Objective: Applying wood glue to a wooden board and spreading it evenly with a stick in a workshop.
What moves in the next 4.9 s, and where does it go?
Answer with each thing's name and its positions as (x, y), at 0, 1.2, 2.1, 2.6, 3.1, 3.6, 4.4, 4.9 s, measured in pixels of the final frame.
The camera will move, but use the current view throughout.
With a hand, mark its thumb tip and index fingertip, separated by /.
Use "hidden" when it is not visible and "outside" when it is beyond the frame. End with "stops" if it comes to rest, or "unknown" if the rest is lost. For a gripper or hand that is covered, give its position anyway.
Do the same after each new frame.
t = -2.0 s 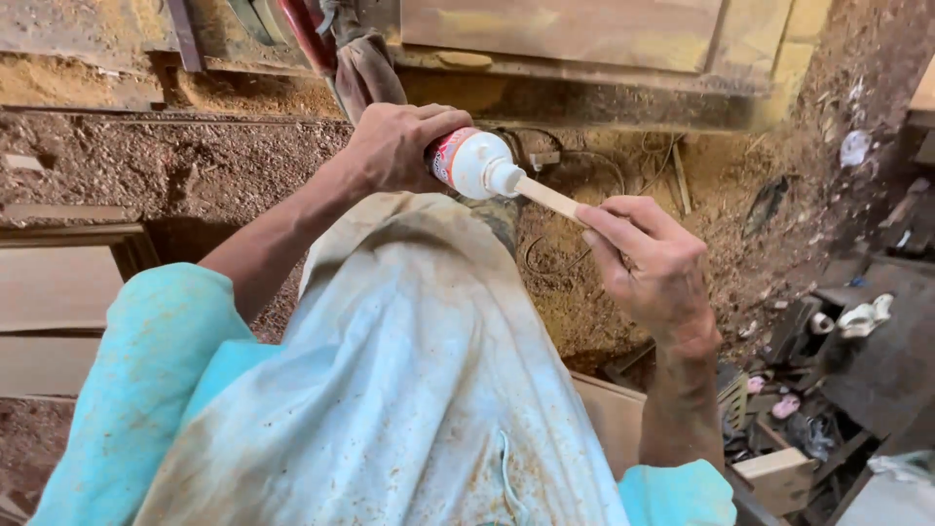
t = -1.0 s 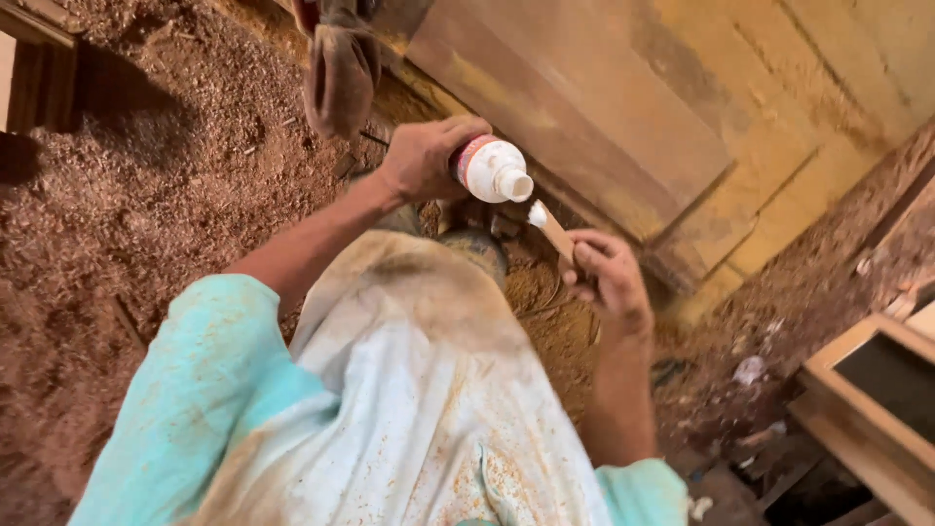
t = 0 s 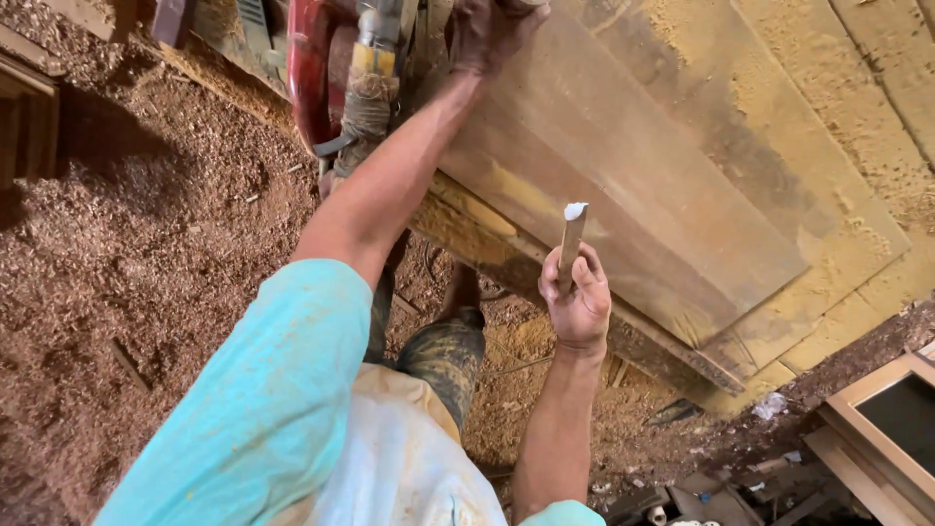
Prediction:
flat wooden stick: (570, 245) (534, 134) (511, 102) (523, 108) (528, 111) (621, 175) (717, 290) (659, 259)
small red bottle cap: hidden (338, 328) (340, 320) (396, 353) (436, 384) (440, 378) (447, 360) (444, 355)
left hand: (542, 13)/(502, 19) (355, 323)/(354, 302) (352, 315)/(354, 296) (407, 348)/(406, 326) (446, 376)/(442, 358) (455, 372)/(447, 353) (462, 358)/(459, 338) (459, 350)/(457, 334)
right hand: (577, 261)/(571, 245) (538, 163)/(536, 144) (527, 122)/(514, 111) (538, 115)/(516, 105) (553, 118)/(540, 116) (637, 188)/(635, 179) (713, 313)/(712, 292) (651, 274)/(670, 256)

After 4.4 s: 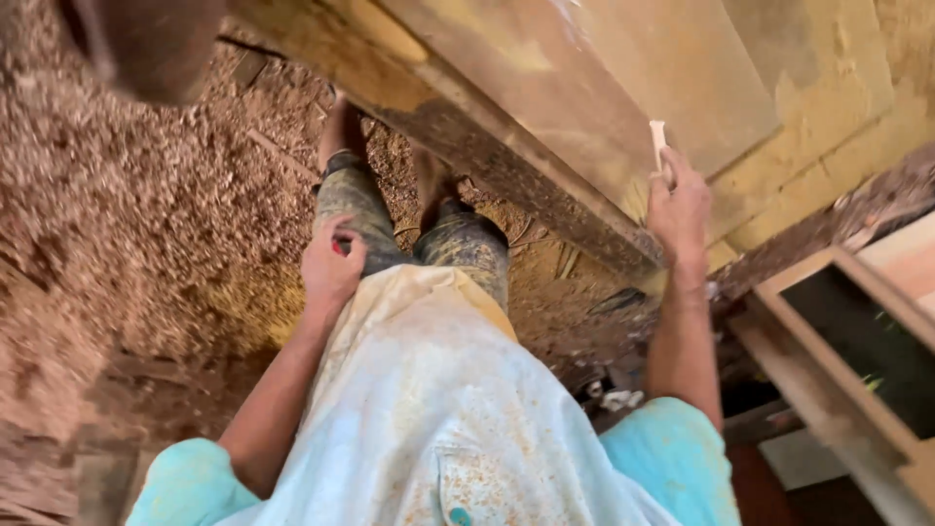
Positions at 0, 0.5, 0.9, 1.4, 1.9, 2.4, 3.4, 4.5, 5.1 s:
flat wooden stick: (662, 152) (598, 115) (543, 35) (659, 135) (676, 147) (683, 170) (653, 141) (611, 79) outside
small red bottle cap: (340, 244) (334, 237) (322, 236) (342, 234) (357, 235) (362, 226) (365, 226) (370, 235) (350, 252)
left hand: (360, 242)/(355, 218) (353, 232)/(352, 212) (342, 232)/(340, 212) (360, 236)/(358, 215) (373, 239)/(370, 217) (376, 230)/(376, 213) (384, 226)/(379, 209) (387, 234)/(382, 215) (366, 246)/(363, 234)
right hand: (653, 181)/(655, 155) (587, 134)/(612, 110) (529, 70)/(544, 42) (655, 154)/(647, 141) (673, 167)/(668, 155) (670, 189)/(681, 172) (632, 164)/(644, 150) (615, 115)/(614, 87) outside

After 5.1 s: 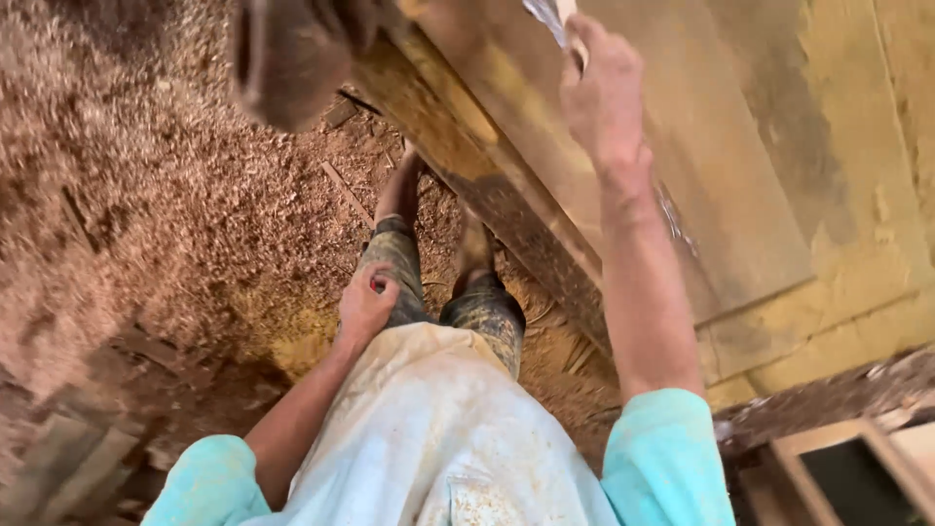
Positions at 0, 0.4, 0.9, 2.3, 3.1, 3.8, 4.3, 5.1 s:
flat wooden stick: (570, 20) outside outside hidden (686, 262) (703, 293) (714, 310) (725, 312)
small red bottle cap: (377, 283) (373, 290) (377, 287) (374, 279) (386, 253) (392, 244) (392, 241) (408, 250)
left hand: (393, 282)/(393, 270) (382, 286)/(384, 270) (385, 285)/(387, 269) (387, 274)/(389, 260) (401, 259)/(404, 245) (408, 250)/(410, 239) (405, 245)/(410, 237) (419, 255)/(422, 244)
right hand: (577, 55)/(570, 25) (577, 4)/outside outside unknown

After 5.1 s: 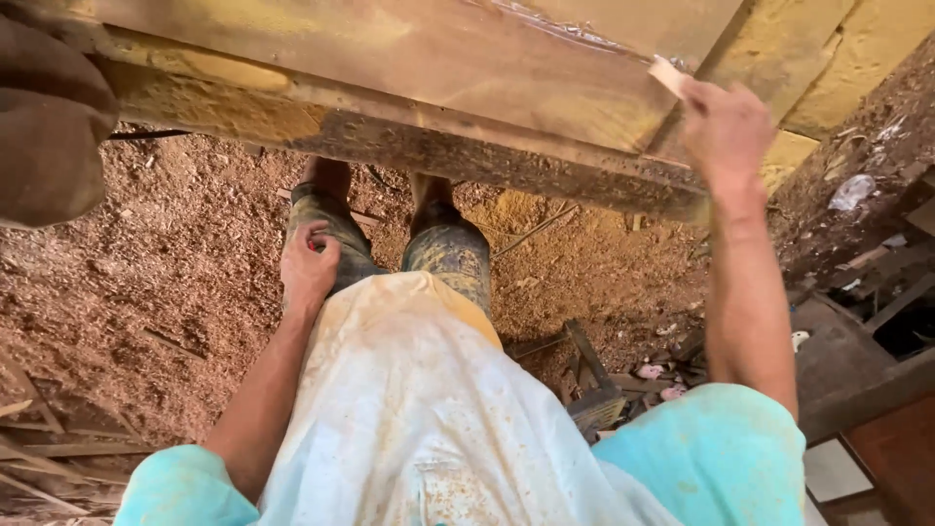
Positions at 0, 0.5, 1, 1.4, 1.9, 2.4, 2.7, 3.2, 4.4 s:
flat wooden stick: (675, 82) (641, 82) (567, 75) (576, 37) (607, 55) (657, 71) (608, 16) outside (511, 25)
small red bottle cap: (316, 241) (325, 244) (333, 239) (340, 241) (338, 238) (341, 239) (335, 245) (337, 291) (334, 269)
left hand: (327, 238)/(329, 226) (341, 236)/(342, 223) (348, 236)/(349, 223) (353, 238)/(348, 224) (352, 236)/(355, 223) (351, 238)/(354, 225) (345, 248)/(345, 233) (342, 286)/(343, 271) (341, 264)/(338, 246)
right hand: (683, 96)/(676, 80) (625, 114)/(637, 87) (558, 110)/(574, 78) (598, 62)/(571, 41) (625, 81)/(607, 70) (674, 97)/(664, 81) (611, 64)/(600, 34) outside (534, 43)/(518, 32)

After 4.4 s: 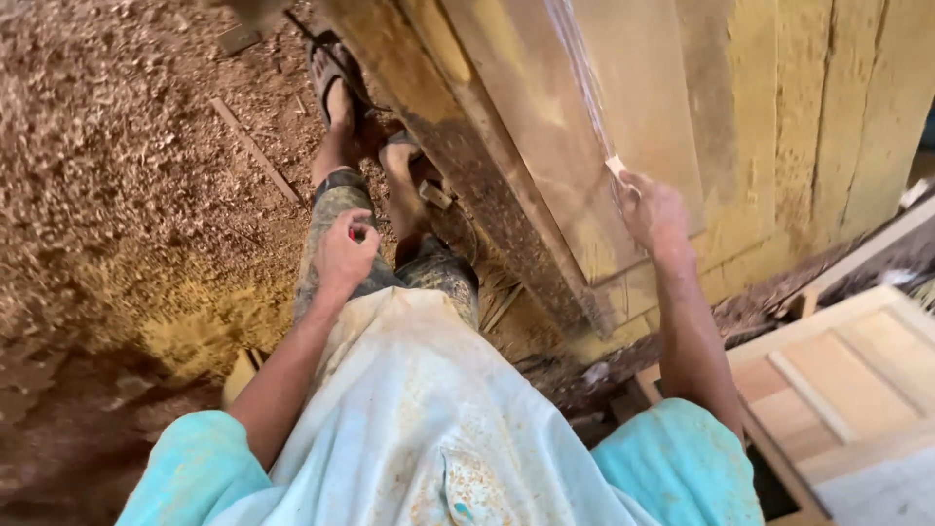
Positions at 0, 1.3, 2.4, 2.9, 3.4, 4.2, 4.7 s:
flat wooden stick: (621, 174) outside (654, 252) (609, 132) outside (605, 155) (643, 290)
small red bottle cap: (356, 232) (354, 239) (381, 229) (329, 247) (321, 234) (349, 211) (354, 196)
left hand: (372, 233)/(372, 216) (367, 236)/(368, 221) (396, 226)/(395, 211) (340, 244)/(339, 227) (333, 228)/(331, 212) (366, 213)/(365, 195) (371, 206)/(372, 194)
right hand: (631, 194)/(618, 179) outside (648, 255)/(644, 247) outside outside (617, 176)/(604, 168) (650, 298)/(645, 291)

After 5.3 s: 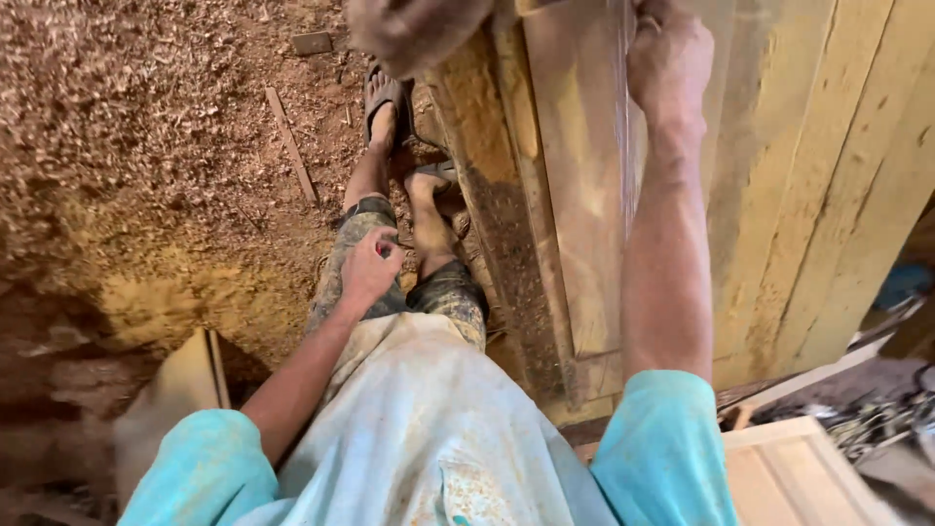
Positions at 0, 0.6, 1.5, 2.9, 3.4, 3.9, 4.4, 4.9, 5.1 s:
flat wooden stick: (631, 255) (642, 8) (635, 79) (802, 86) outside outside outside outside (803, 72)
small red bottle cap: (383, 248) (380, 246) (364, 236) hidden outside outside outside outside hidden
left hand: (396, 249)/(397, 231) (388, 245)/(389, 230) (378, 235)/(378, 218) outside outside outside outside outside outside
right hand: (648, 27)/(633, 15) (638, 45)/(631, 20) (646, 98)/(631, 85) (794, 133)/(815, 98) outside (897, 6)/outside outside outside/(861, 1) (779, 96)/(750, 89)

